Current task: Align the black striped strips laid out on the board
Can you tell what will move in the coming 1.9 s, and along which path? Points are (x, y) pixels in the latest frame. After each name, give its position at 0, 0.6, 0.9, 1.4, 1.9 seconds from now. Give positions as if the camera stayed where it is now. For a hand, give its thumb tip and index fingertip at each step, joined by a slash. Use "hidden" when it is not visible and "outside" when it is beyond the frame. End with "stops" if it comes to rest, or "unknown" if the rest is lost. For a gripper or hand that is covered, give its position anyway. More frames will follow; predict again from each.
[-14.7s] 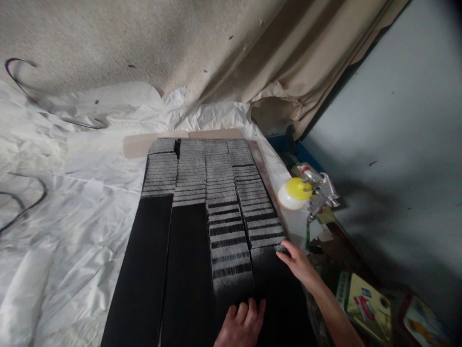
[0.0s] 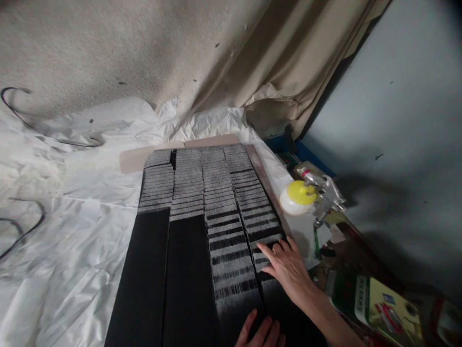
left hand: (281, 341)/(284, 336) (279, 340)/(283, 337) (279, 346)/(284, 338) outside/(284, 339) outside/(284, 341)
right hand: (266, 269)/(260, 246) (256, 261)/(253, 256) (260, 253)/(254, 244) (281, 276)/(273, 264) (283, 277)/(277, 263)

